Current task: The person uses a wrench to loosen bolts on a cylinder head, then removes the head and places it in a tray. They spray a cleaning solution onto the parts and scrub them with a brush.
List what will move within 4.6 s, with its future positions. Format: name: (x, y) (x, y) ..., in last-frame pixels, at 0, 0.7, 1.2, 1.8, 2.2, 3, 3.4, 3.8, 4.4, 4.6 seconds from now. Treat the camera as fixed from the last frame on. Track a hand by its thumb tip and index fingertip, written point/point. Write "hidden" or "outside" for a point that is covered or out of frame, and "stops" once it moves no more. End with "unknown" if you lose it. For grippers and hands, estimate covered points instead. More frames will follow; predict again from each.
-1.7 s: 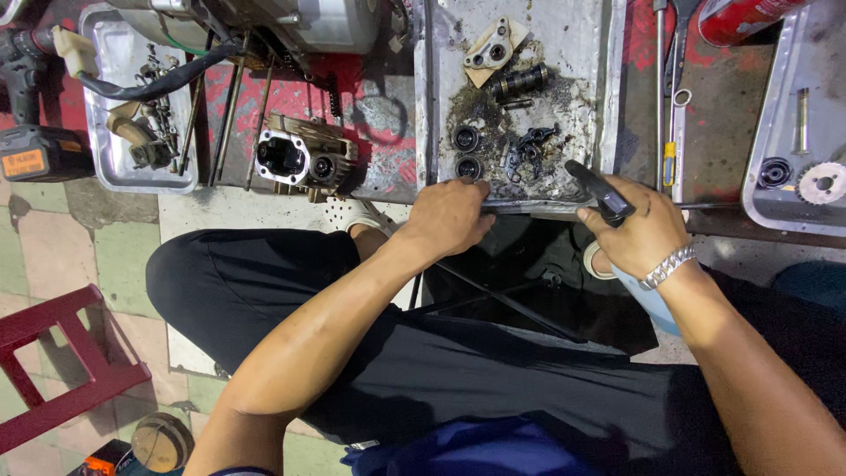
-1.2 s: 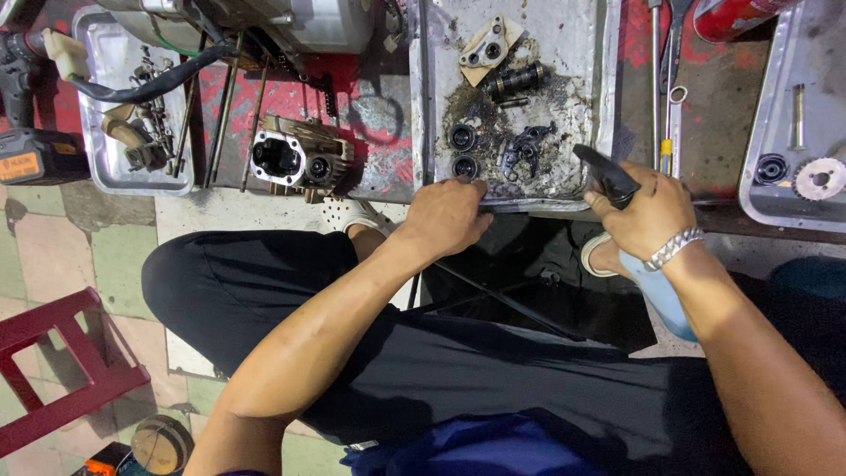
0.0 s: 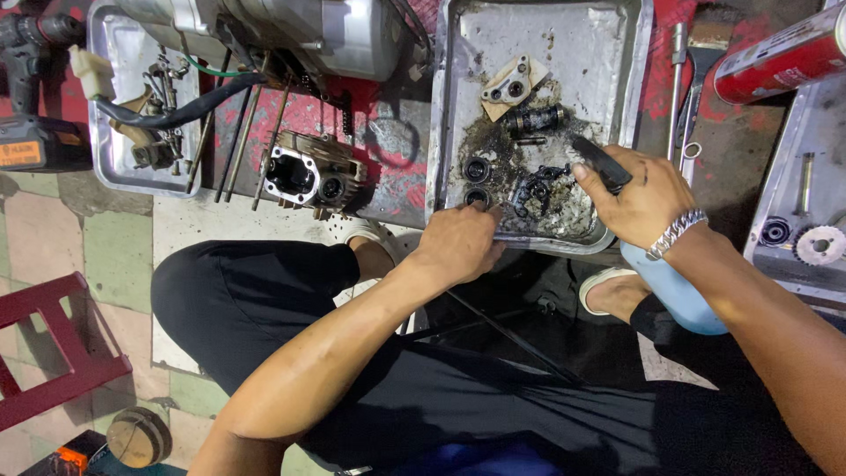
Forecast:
blue spray bottle with black nozzle: (664, 262) (658, 265) (659, 274) (665, 271) (666, 275) (674, 275) (671, 277) (672, 281) (669, 269) (666, 266)
dark metal camshaft: (535, 120) (535, 120) (535, 120) (535, 120) (538, 127) (568, 135) (535, 131) (536, 132) stops
left hand: (499, 250)/(491, 219) (500, 251)/(491, 224) (496, 247)/(487, 221) (498, 126)/(504, 102) (503, 156)/(500, 145) (531, 167)/(558, 104) (514, 170)/(520, 98) stops
right hand: (577, 169)/(601, 168) (566, 167)/(587, 169) (557, 178)/(580, 173) (587, 169)/(609, 180) (585, 175)/(606, 182) (597, 173)/(618, 186) (579, 187)/(594, 183) (572, 188)/(592, 184) (578, 165)/(599, 168) (578, 159)/(598, 159)

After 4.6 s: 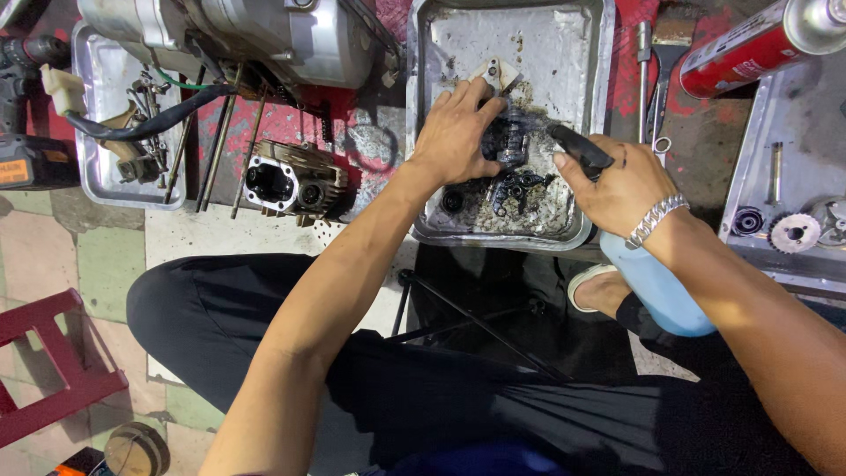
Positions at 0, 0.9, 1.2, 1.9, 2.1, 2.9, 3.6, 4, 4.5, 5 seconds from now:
blue spray bottle with black nozzle: (644, 263) (604, 276) (591, 272) (579, 294) (573, 292) (582, 299) (632, 317) (620, 305) (619, 303) (629, 296)
bunch of small black rocker arm parts: (516, 192) (516, 192) (516, 192) (516, 192) (516, 192) (516, 192) (516, 192) (516, 192) (509, 189) (531, 181)
left hand: (495, 171)/(499, 102) (407, 184)/(404, 158) (404, 180)/(405, 155) (411, 177)/(408, 149) (413, 178)/(409, 148) (412, 176)/(413, 149) (422, 175)/(430, 150) (469, 185)/(475, 174) (493, 194)/(488, 183) (516, 194)/(519, 169)
right hand: (555, 160)/(575, 160) (499, 199)/(519, 194) (492, 191)/(514, 192) (483, 234)/(501, 220) (479, 226)/(499, 208) (487, 233)/(507, 221) (553, 226)/(579, 223) (547, 220)/(562, 212) (554, 221)/(566, 207) (565, 211)/(584, 210)

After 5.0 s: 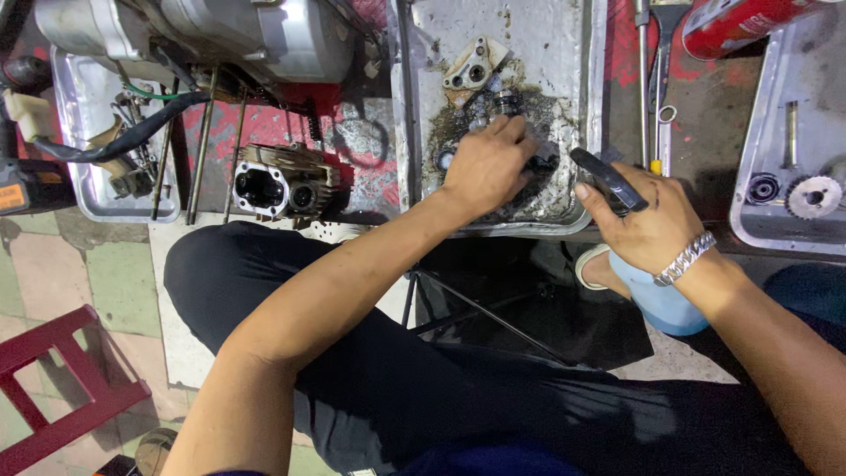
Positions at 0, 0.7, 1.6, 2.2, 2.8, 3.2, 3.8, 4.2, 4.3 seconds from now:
blue spray bottle with black nozzle: (654, 275) (661, 273) (661, 284) (665, 276) (652, 292) (657, 297) (655, 288) (647, 295) (654, 297)
bunch of small black rocker arm parts: (541, 161) (537, 162) (527, 167) (511, 166) stops
left hand: (526, 176)/(528, 150) (528, 173)/(532, 140) (508, 146)/(514, 141) (482, 143)/(489, 130) (478, 145)/(486, 133) (479, 149)/(483, 139) (477, 150)/(481, 139) stops
right hand: (579, 190)/(599, 188) (590, 183)/(608, 180) (574, 202)/(590, 184) (577, 185)/(596, 180) (560, 215)/(580, 204) (563, 219)/(587, 210) (562, 211)/(587, 199) (554, 228)/(577, 215) (550, 231)/(573, 210)

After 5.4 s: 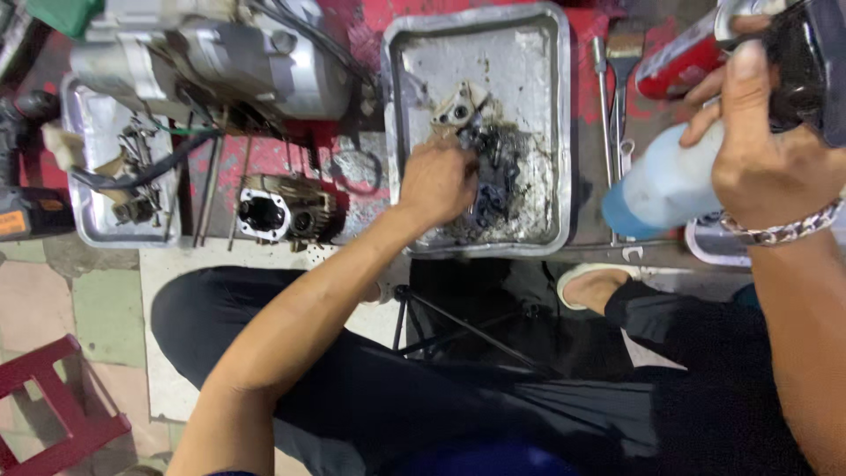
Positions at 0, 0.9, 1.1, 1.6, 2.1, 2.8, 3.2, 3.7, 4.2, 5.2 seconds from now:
blue spray bottle with black nozzle: (681, 172) outside outside outside outside outside outside outside hidden hidden
flat brush with dark handle: (623, 69) hidden hidden (619, 39) (652, 44) (566, 176) (537, 162) (529, 151) (528, 154) (531, 167)
dark metal camshaft: (478, 143) (471, 135) (467, 135) (472, 136) (486, 140) (483, 141) (491, 144) (485, 149) (482, 165) (487, 165)
left hand: (468, 181)/(471, 168) (466, 198)/(458, 178) (467, 202)/(462, 178) (469, 211)/(463, 187) (451, 206)/(442, 186) (490, 169)/(461, 150) (492, 177)/(467, 155) (491, 184)/(470, 162) stops
right hand: (734, 52)/(708, 55) outside (556, 55)/(576, 31) (610, 86)/(636, 78) (645, 66)/(664, 47) (557, 170)/(569, 168) (531, 161)/(538, 155) (521, 158)/(525, 145) (525, 162)/(526, 152) (523, 175)/(523, 162)

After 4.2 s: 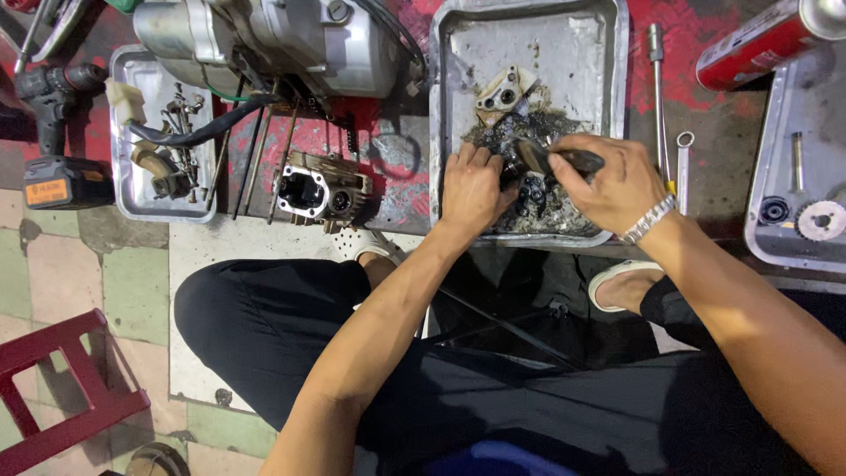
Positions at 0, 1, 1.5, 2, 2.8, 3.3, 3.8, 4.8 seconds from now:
flat brush with dark handle: (558, 159) (560, 171) (551, 182) (553, 180) (575, 183) (574, 171) (561, 173) (556, 166)
dark metal camshaft: (510, 167) (515, 168) (519, 167) (519, 169) (527, 172) (526, 168) (522, 175) (516, 171)
right hand: (556, 167)/(557, 157) (554, 179)/(555, 166) (549, 201)/(552, 186) (547, 203)/(553, 189) (574, 187)/(574, 181) (570, 174)/(575, 166) (554, 176)/(559, 169) (555, 167)/(556, 160)

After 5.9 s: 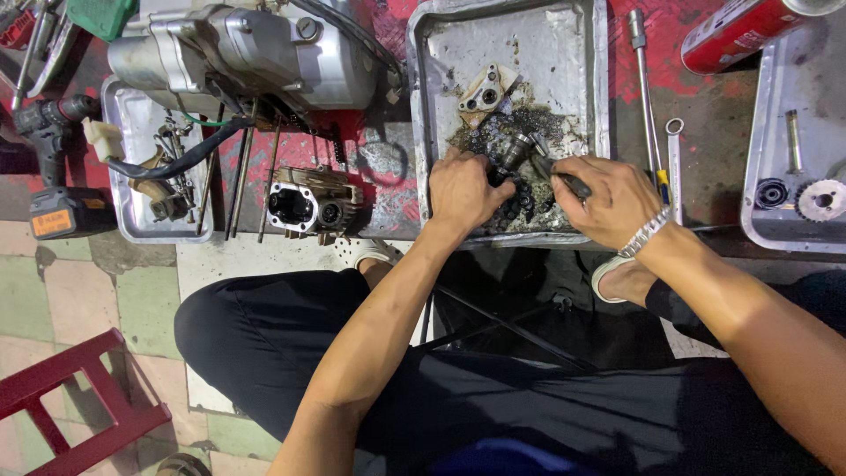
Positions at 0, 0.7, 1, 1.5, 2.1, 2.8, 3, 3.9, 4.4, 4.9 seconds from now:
flat brush with dark handle: (559, 176) (550, 164) (560, 160) (548, 162) (543, 153) (539, 157) (526, 151) (540, 145) (534, 144) (533, 145)
dark metal camshaft: (508, 163) (507, 164) (508, 163) (492, 158) (499, 166) (494, 160) (491, 157) (480, 146) (483, 142) (462, 152)
left hand: (512, 190)/(482, 179) (512, 192)/(484, 175) (510, 193)/(482, 174) (494, 193)/(466, 170) (500, 198)/(478, 176) (494, 183)/(471, 161) (498, 183)/(477, 154) (478, 177)/(459, 144) (476, 172)/(466, 138) (469, 165)/(456, 137)
right hand: (554, 182)/(555, 166) (552, 174)/(556, 161) (556, 160)/(559, 147) (546, 162)/(550, 155) (540, 162)/(543, 146) (538, 162)/(540, 145) (524, 158)/(526, 141) (538, 146)/(542, 134) (532, 145)/(536, 133) (531, 145)/(535, 133)

